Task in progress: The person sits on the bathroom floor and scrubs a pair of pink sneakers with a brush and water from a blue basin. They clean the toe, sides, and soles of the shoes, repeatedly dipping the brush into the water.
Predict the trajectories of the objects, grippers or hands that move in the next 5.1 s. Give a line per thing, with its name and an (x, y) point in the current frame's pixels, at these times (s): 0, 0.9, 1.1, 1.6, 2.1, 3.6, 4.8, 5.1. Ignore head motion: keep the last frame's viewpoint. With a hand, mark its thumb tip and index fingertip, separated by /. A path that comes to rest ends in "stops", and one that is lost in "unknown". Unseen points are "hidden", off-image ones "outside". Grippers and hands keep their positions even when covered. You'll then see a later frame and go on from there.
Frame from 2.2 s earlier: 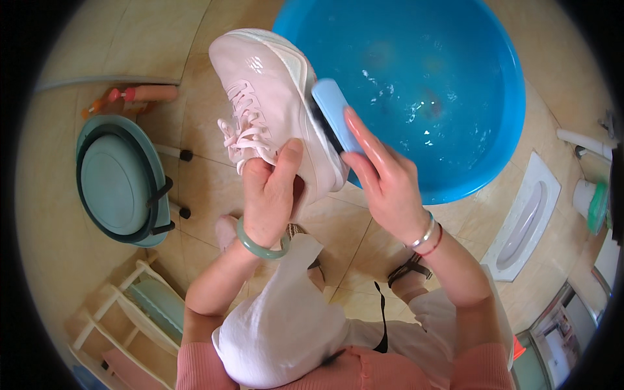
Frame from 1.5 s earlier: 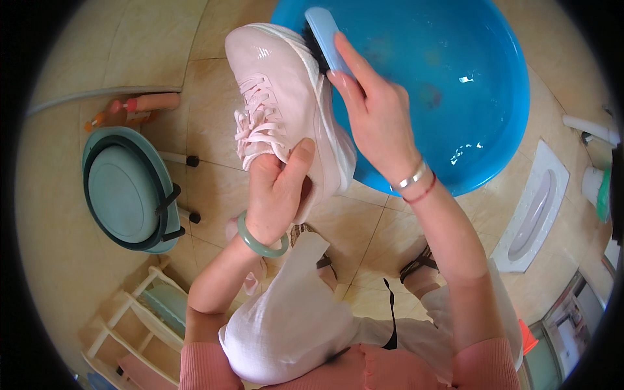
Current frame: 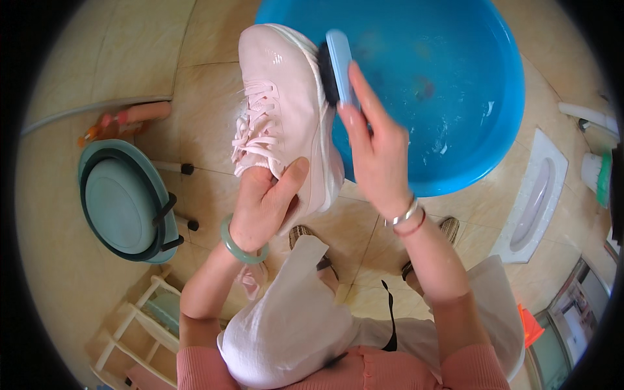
pink sneaker with white sole: (290, 117) (296, 117) (306, 123) (321, 141) (311, 135) (314, 149) (315, 168) (314, 173)
light blue scrub brush: (339, 72) (358, 83) (333, 22) (374, 61) (388, 96) (421, 87) (372, 121) (364, 128)
left hand: (300, 164)/(310, 165) (299, 178)/(310, 151) (299, 183)/(310, 152) (227, 127)/(306, 128) (242, 118)/(301, 105) (344, 175)/(342, 150) (354, 193)/(373, 170) (360, 188)/(383, 168)
right hand: (344, 106)/(353, 67) (361, 110)/(368, 76) (343, 32)/(346, 12) (377, 86)/(368, 56) (396, 122)/(399, 96) (441, 116)/(427, 79) (412, 147)/(382, 115) (406, 151)/(377, 119)

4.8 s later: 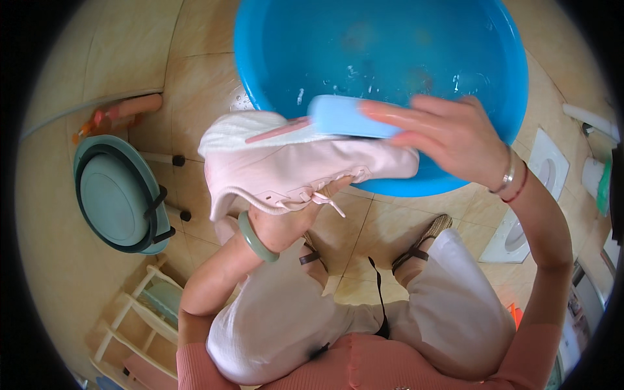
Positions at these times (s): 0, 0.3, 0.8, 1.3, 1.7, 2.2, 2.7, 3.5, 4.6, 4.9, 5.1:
pink sneaker with white sole: (297, 164) (295, 170) (298, 169) (304, 141) (301, 145) (300, 163) (312, 173) (322, 173) (328, 173) stops
light blue scrub brush: (356, 117) (347, 125) (367, 117) (429, 131) (408, 77) (325, 95) (414, 112) (384, 139) (342, 128) (325, 75) (353, 130)
left hand: (337, 190)/(357, 167) (343, 185)/(368, 166) (344, 184)/(360, 166) (321, 168)/(317, 148) (316, 171)/(309, 148) (332, 180)/(338, 156) (352, 209)/(361, 180) (355, 210)/(369, 183) (346, 205)/(345, 172) (348, 195)/(346, 159) (351, 200)/(349, 172)
right hand: (399, 145)/(366, 112) (393, 149)/(360, 116) (407, 149)/(378, 115) (444, 153)/(433, 121) (432, 111)/(419, 79) (371, 115)/(348, 90) (437, 141)/(420, 108) (416, 153)/(389, 129) (385, 158)/(358, 123) (359, 108)/(342, 78) (395, 162)/(368, 124)

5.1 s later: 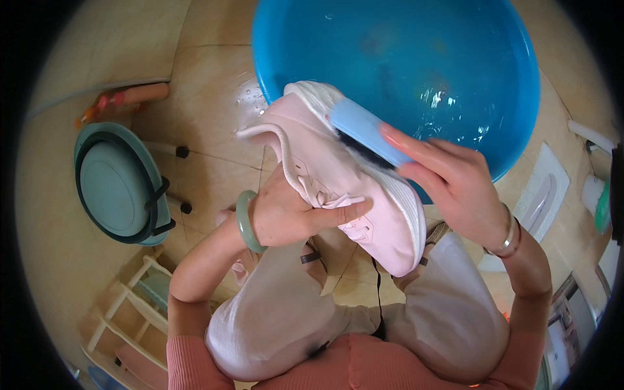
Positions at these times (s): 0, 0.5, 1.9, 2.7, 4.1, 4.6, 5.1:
pink sneaker with white sole: (341, 175) (339, 176) (307, 159) (311, 182) (318, 177) (326, 175) (338, 157)
light blue scrub brush: (369, 135) (393, 86) (340, 69) (370, 130) (338, 88) (374, 129) (396, 82)
left hand: (364, 206)/(362, 177) (363, 215)/(362, 179) (327, 216)/(349, 185) (318, 171)/(323, 157) (334, 164)/(330, 155) (349, 157)/(345, 145) (378, 196)/(367, 173)
right hand: (408, 170)/(385, 130) (409, 107)/(398, 85) (355, 116)/(350, 70) (390, 172)/(386, 125) (355, 130)/(349, 85) (385, 172)/(387, 127) (407, 107)/(401, 80)

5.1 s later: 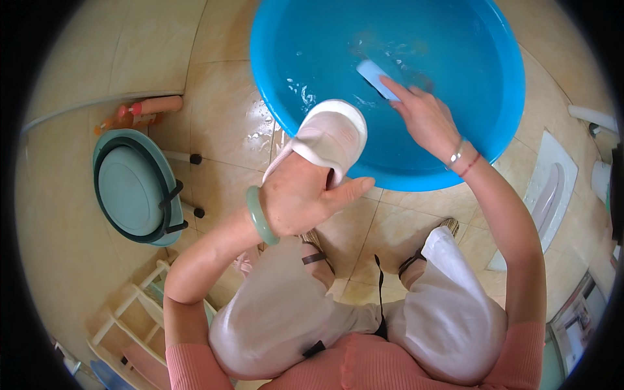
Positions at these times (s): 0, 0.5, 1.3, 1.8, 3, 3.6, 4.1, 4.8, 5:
pink sneaker with white sole: (322, 146) (330, 139) (329, 136) (302, 150) (302, 158) (300, 161) (301, 161) (304, 171) (303, 175)
light blue scrub brush: (378, 81) (381, 114) (385, 120) (389, 96) (353, 126) (326, 133) (353, 131) (391, 98) (393, 128)
left hand: (360, 179)/(350, 160) (364, 155)/(365, 141) (360, 158)/(364, 146) (338, 179)/(353, 158) (350, 185)/(365, 163) (359, 187)/(372, 172) (363, 188)/(369, 177) (341, 195)/(358, 168) (343, 199)/(357, 173)
right hand: (391, 102)/(383, 78) (404, 153)/(395, 111) (403, 158)/(398, 117) (402, 117)/(393, 92) (393, 151)/(365, 123) (370, 150)/(334, 133) (395, 153)/(365, 132) (416, 118)/(399, 99) (424, 153)/(401, 128)

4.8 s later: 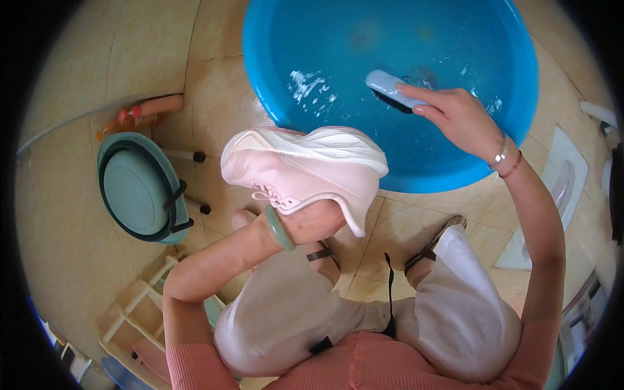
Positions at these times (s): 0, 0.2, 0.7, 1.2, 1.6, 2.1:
light blue scrub brush: (396, 92) (397, 127) (351, 129) (331, 127) (291, 130) (416, 82)
left hand: (345, 195)/(362, 167) (347, 198)/(362, 171) (358, 195)/(372, 178) (360, 183)/(374, 176) (361, 178)/(378, 174) (319, 199)/(331, 171)
right hand: (424, 114)/(405, 93) (431, 154)/(407, 128) (395, 152)/(363, 130) (382, 144)/(347, 129) (333, 139)/(299, 125) (433, 111)/(419, 86)

